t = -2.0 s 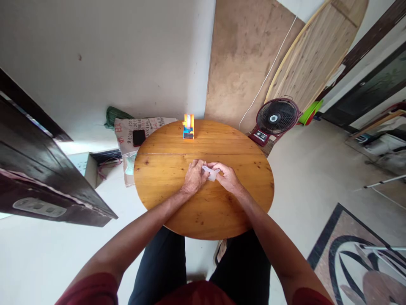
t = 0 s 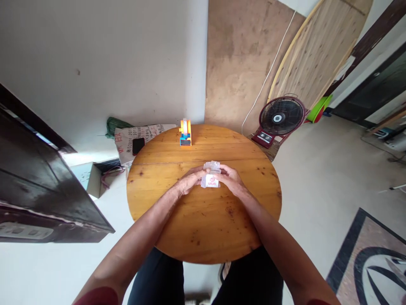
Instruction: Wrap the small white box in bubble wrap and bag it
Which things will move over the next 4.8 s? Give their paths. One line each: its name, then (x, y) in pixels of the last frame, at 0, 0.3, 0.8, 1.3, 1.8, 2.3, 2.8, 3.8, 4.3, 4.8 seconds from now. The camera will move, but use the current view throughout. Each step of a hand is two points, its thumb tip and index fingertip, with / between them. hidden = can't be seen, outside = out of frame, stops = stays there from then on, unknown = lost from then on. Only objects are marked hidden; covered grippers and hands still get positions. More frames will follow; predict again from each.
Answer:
small white box with red logo: (212, 180) (210, 176) (209, 171) (210, 173) (209, 173) (210, 175) (210, 176) (209, 179) (210, 182) (207, 180)
bubble wrap sheet: (211, 175) (210, 172) (209, 169) (210, 171) (209, 172) (210, 175) (210, 177) (209, 179) (207, 181) (205, 180)
left hand: (211, 171)/(215, 169) (214, 178)/(215, 168) (213, 178)/(213, 163) (213, 182)/(215, 165) (212, 181)/(214, 167) (215, 183)/(215, 169) (215, 183)/(215, 173) (215, 183)/(212, 174) (212, 179)/(211, 171) (208, 173)/(209, 173)
right hand: (213, 176)/(212, 167) (213, 175)/(213, 164) (212, 180)/(214, 166) (211, 184)/(210, 167) (212, 181)/(210, 167) (214, 178)/(213, 170) (215, 175)/(214, 168) (217, 175)/(212, 176) (214, 176)/(208, 176) (211, 183)/(206, 174)

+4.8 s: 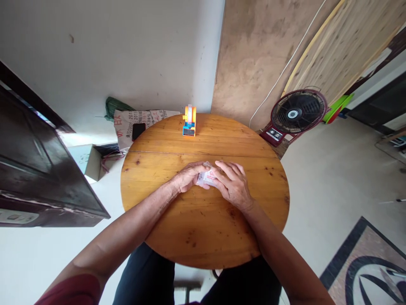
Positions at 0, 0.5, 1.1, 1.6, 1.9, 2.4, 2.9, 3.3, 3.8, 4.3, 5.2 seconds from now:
left hand: (212, 169)/(213, 169) (210, 167)/(213, 163) (210, 169)/(214, 161) (212, 174)/(219, 170) (213, 174)/(218, 171) (212, 175)/(218, 171) (211, 177)/(216, 176) (209, 179)/(211, 158) (210, 182)/(213, 157) stops
right hand: (215, 181)/(209, 171) (219, 181)/(226, 158) (216, 182)/(215, 168) (216, 182)/(214, 166) (215, 183)/(215, 163) (216, 181)/(215, 164) (217, 181)/(216, 164) (217, 180)/(213, 174) (217, 181)/(213, 172) (217, 181)/(215, 166) (219, 181)/(219, 163)

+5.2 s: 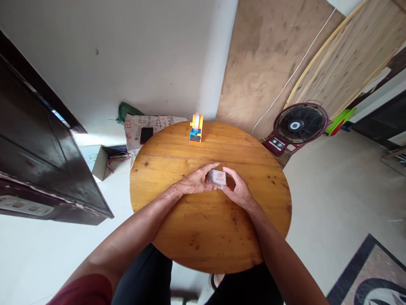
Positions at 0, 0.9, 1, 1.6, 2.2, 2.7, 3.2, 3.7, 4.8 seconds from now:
left hand: (217, 187)/(220, 164) (211, 181)/(217, 163) (211, 180)/(216, 163) (211, 175)/(214, 164) (212, 174)/(215, 166) (212, 175)/(216, 165) (211, 173)/(215, 164) (219, 183)/(217, 160) (215, 175)/(218, 172)
right hand: (223, 186)/(223, 169) (225, 185)/(226, 166) (223, 187)/(225, 166) (223, 184)/(225, 167) (229, 178)/(228, 173) (224, 178)/(223, 174) (224, 175)/(222, 176) (228, 171)/(225, 173) (231, 148)/(232, 156)

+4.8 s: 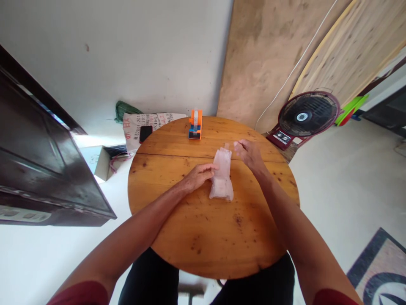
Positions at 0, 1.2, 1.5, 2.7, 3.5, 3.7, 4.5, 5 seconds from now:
bubble wrap sheet: (221, 175) (224, 171) (221, 170) (212, 181) (212, 182) (215, 181) (212, 183) (210, 180)
left hand: (216, 174)/(220, 170) (219, 175)/(214, 159) (204, 169)/(205, 159) (217, 168)/(219, 168) (223, 221)/(234, 217) (220, 192)/(222, 168) (218, 184)/(222, 173) (218, 203)/(220, 171)
right hand: (233, 145)/(234, 153) (241, 162)/(238, 168) (243, 163)/(240, 168) (240, 168)/(239, 169) (241, 168)/(239, 168) (241, 169)/(239, 168) (194, 183)/(190, 177) (225, 184)/(224, 178)

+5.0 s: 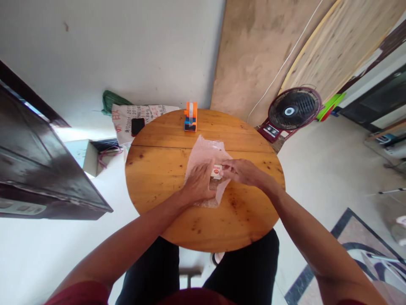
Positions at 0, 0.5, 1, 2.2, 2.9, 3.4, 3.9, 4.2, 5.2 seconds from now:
small white box with red logo: (217, 172) (237, 170) (254, 174) (254, 174) (247, 176) (227, 189) (188, 165) (207, 158) (212, 172)
left hand: (215, 190)/(216, 161) (219, 195)/(219, 166) (221, 194)/(215, 186) (219, 195)/(220, 171) (219, 198)/(221, 174) (218, 199)/(220, 176) (220, 193)/(220, 175) (220, 197)/(223, 173) (203, 190)/(208, 161)
right hand: (221, 173)/(220, 167) (236, 179)/(236, 168) (230, 196)/(226, 193) (224, 171)/(225, 159) (245, 177)/(245, 162) (228, 204)/(222, 186) (185, 170)/(191, 169) (203, 161)/(204, 161) (215, 182)/(211, 167)

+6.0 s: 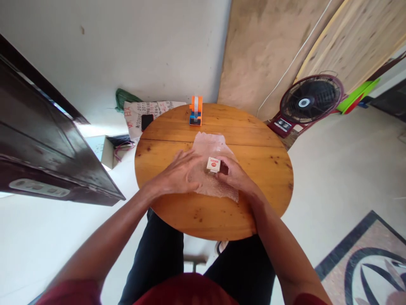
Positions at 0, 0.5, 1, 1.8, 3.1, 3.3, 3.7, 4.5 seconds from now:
bubble wrap sheet: (214, 166) (212, 161) (212, 158) (212, 157) (214, 159) (213, 158) (212, 156) (208, 157)
left hand: (199, 184)/(205, 159) (203, 176)/(207, 177) (209, 164)/(212, 165) (208, 163)/(209, 164) (212, 164)/(209, 164) (212, 163)/(209, 163) (212, 163)/(212, 160) (193, 165)/(184, 161)
right hand: (217, 174)/(212, 158) (216, 175)/(212, 161) (217, 173)/(214, 157) (220, 169)/(214, 156) (223, 168)/(226, 170) (223, 168)/(226, 168) (225, 166)/(221, 163) (216, 168)/(212, 166)

